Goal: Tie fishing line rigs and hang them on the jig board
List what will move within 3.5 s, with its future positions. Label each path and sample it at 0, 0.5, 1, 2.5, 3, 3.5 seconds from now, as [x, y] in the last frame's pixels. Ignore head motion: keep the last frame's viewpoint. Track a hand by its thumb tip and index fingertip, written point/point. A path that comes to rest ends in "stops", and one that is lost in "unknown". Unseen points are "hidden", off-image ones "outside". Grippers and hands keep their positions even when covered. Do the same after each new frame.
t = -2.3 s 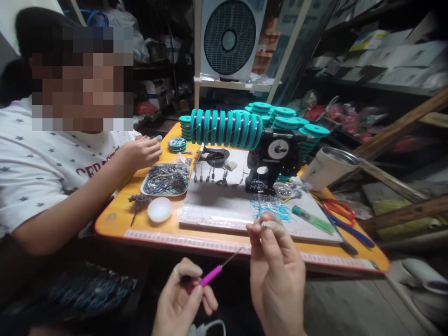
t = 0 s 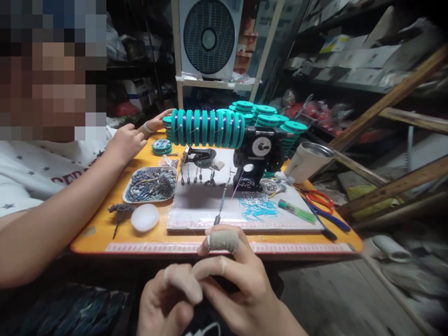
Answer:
pink-handled needle tool: hidden hidden hidden [188, 260] [184, 321] hidden
blue-handled pliers: [325, 219] [325, 219] [325, 219] [332, 219] [292, 253] [238, 300]
fishing line rig with sinker and swivel: [218, 219] [211, 220] [208, 211] [211, 218] [209, 223] [221, 229]
right hand: [201, 280]/[196, 282] [225, 224]/[219, 233] [248, 139]/[228, 156] [325, 230]/[323, 208] unknown

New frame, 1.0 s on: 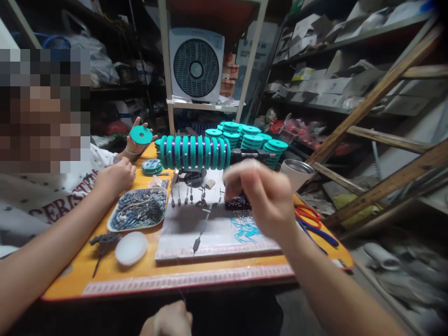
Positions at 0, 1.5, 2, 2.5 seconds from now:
pink-handled needle tool: hidden [177, 300] outside hidden
blue-handled pliers: [315, 234] [321, 236] [288, 278] outside
fishing line rig with sinker and swivel: [197, 244] [202, 246] [200, 252] [212, 258]
left hand: [165, 217]/[172, 215] [186, 296]/[174, 279] [175, 298]/[172, 310] [188, 327]/[183, 325]
right hand: [231, 174]/[215, 186] [316, 249]/[311, 224] unknown

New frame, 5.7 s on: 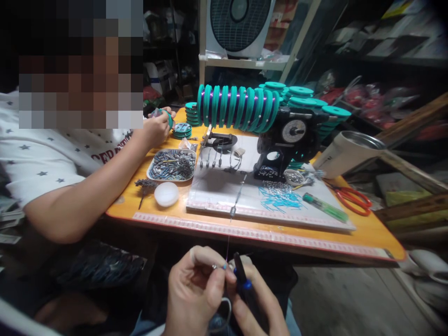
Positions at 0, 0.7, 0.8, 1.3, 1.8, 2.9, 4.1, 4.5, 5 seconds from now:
blue-handled pliers: [244, 283] [241, 282] [242, 283] [248, 270] [249, 255] [235, 262] [262, 285] [259, 294] [265, 291]
fishing line rig with sinker and swivel: [233, 211] [238, 211] [233, 211] [234, 211] [241, 213] [243, 211] [237, 209] [234, 208] [232, 208]
left hand: [226, 262]/[219, 271] [223, 260]/[222, 265] [224, 259]/[223, 269] [215, 266]/[217, 266] [216, 250]/[216, 252] [229, 252]/[220, 253] [226, 250]/[218, 266] [227, 252]/[220, 269] [224, 252]/[216, 266]
right hand: [236, 302]/[223, 282] [233, 288]/[230, 277] [232, 287]/[230, 276] [239, 275]/[232, 254] [231, 255]/[230, 247] [240, 262]/[231, 246] [240, 275]/[243, 265] [236, 279]/[239, 272] [241, 276]/[244, 269]

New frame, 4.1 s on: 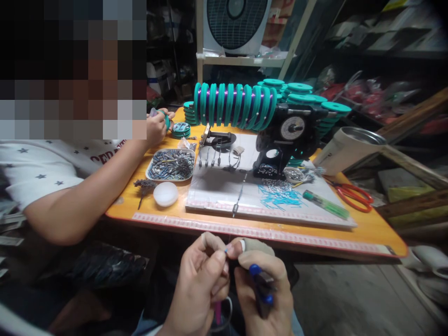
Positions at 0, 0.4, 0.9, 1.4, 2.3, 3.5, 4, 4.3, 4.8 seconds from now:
pink-handled needle tool: [218, 311] [220, 317] [216, 318] [220, 324] [210, 320] hidden hidden hidden hidden
blue-handled pliers: [260, 284] [257, 293] [263, 290] [269, 301] [271, 280] hidden hidden hidden [393, 220]
fishing line rig with sinker and swivel: [235, 208] [233, 207] [230, 207] [233, 209] [233, 208] [229, 208] [228, 202] [217, 194] [227, 195]
left hand: [224, 249]/[217, 265] [226, 252]/[219, 269] [223, 251]/[215, 266] [237, 254]/[222, 270] [227, 251]/[217, 268] [208, 250]/[210, 251] [213, 244]/[214, 242] [206, 224]/[206, 230] [209, 228]/[206, 227]
right hand: [239, 274]/[241, 264] [235, 279]/[238, 272] [240, 276]/[242, 268] [240, 272]/[245, 272] [246, 265]/[247, 257] unknown

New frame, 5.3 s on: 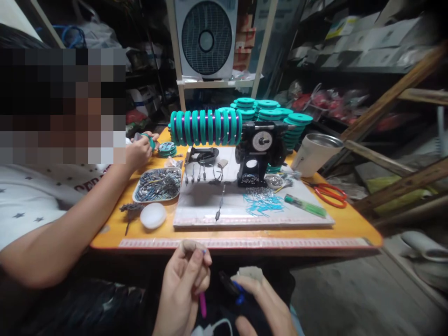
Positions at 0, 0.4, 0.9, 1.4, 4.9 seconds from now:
pink-handled needle tool: [203, 304] [206, 308] [212, 324] [208, 330] hidden
blue-handled pliers: [292, 249] [233, 279] [230, 285] [226, 289] [342, 219]
fishing line rig with sinker and swivel: [218, 215] [222, 219] [222, 219] [215, 220] [233, 210]
left hand: [206, 249]/[202, 253] [208, 255]/[205, 259] [203, 261]/[204, 266] [183, 264]/[194, 277] unknown

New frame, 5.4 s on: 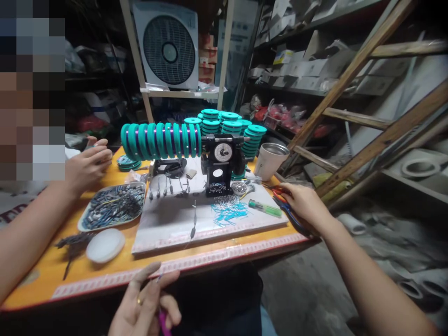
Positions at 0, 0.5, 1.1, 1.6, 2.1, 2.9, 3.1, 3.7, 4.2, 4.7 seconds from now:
pink-handled needle tool: hidden outside outside outside outside outside outside outside outside [154, 333]
red-handled scissors: [280, 195] [262, 225] outside outside outside [268, 214] [277, 200] [253, 210] stops
fishing line rig with sinker and swivel: [192, 231] [193, 232] [194, 237] [192, 238] [190, 238] [182, 235] [180, 237] [179, 237] [195, 246] [190, 245]

